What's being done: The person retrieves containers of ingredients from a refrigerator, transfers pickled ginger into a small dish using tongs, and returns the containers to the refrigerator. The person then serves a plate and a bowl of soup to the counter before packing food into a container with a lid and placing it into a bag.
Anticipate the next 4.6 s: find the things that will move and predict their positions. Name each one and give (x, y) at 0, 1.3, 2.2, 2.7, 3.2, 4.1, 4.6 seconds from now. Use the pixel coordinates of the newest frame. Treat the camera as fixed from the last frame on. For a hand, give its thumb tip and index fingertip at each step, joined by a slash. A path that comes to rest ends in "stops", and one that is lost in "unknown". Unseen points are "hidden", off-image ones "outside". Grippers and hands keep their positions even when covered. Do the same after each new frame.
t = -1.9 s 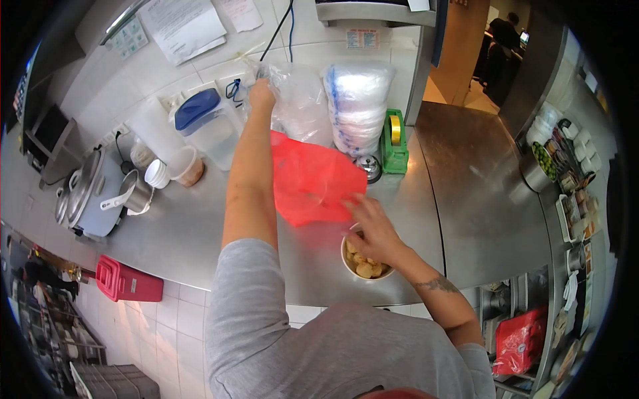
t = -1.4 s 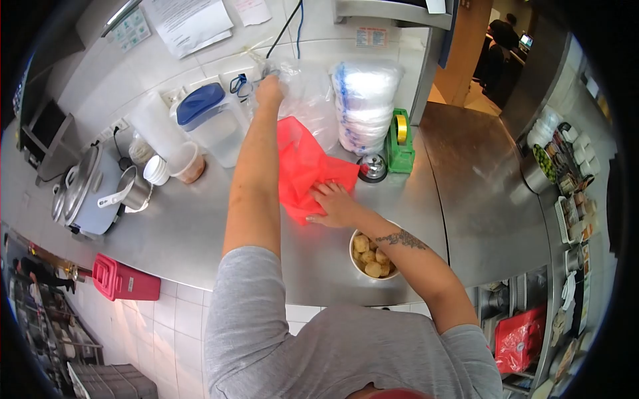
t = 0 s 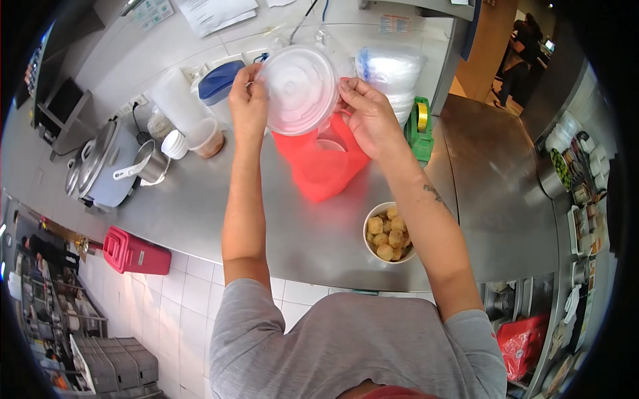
white paper bowl of fried food: (389, 233) (389, 233) (389, 233) (391, 235) (390, 234) (396, 211) (387, 208)
clear round plastic lid: (298, 90) (397, 234) (354, 216) (392, 234) (390, 232) (396, 209) (386, 207)
left hand: (261, 81)/(262, 67) (292, 46)/(282, 41) (338, 234)/(335, 220) (374, 243)/(369, 227) (373, 236)/(363, 218) (399, 196)/(383, 186) (421, 130)/(413, 135)
right hand: (347, 83)/(336, 90) (428, 216)/(425, 222) (408, 191)/(404, 194) (405, 208)/(405, 205) (400, 206)/(394, 202) (413, 200)/(409, 183) (437, 133)/(416, 143)

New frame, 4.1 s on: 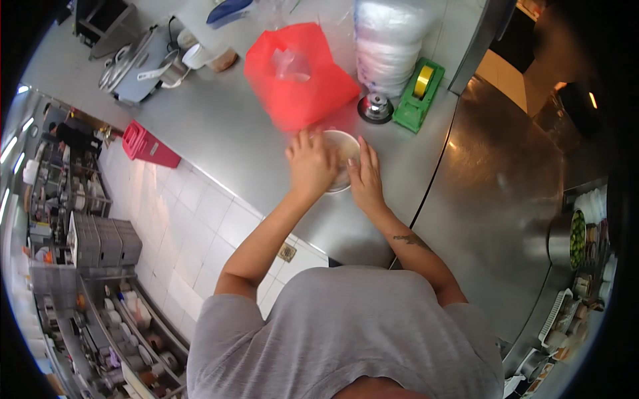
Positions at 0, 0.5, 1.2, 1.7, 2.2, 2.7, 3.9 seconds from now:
white paper bowl of fried food: (334, 162) (324, 155) (324, 155) (329, 158) (323, 156) (481, 172) hidden
red takeaway bag with a container inside: (298, 76) (298, 76) (298, 76) (298, 76) (298, 76) (304, 75) (409, 217)
clear round plastic lid: (334, 160) (324, 153) (324, 153) (330, 157) (326, 155) (487, 168) hidden
strip of clear tape: hidden hidden (319, 197) (306, 180) (303, 160) hidden hidden
left hand: (336, 146)/(322, 129) (414, 94)/(405, 97) (336, 200)/(334, 204) (306, 184)/(304, 189) (310, 168)/(312, 156) (263, 92)/(262, 82) (345, 104)/(343, 99)
right hand: (356, 158)/(364, 140) (428, 101)/(404, 106) (399, 106)/(394, 104) (351, 137)/(354, 125) (348, 147)/(348, 143) (503, 181)/(496, 177) (409, 257)/(437, 245)

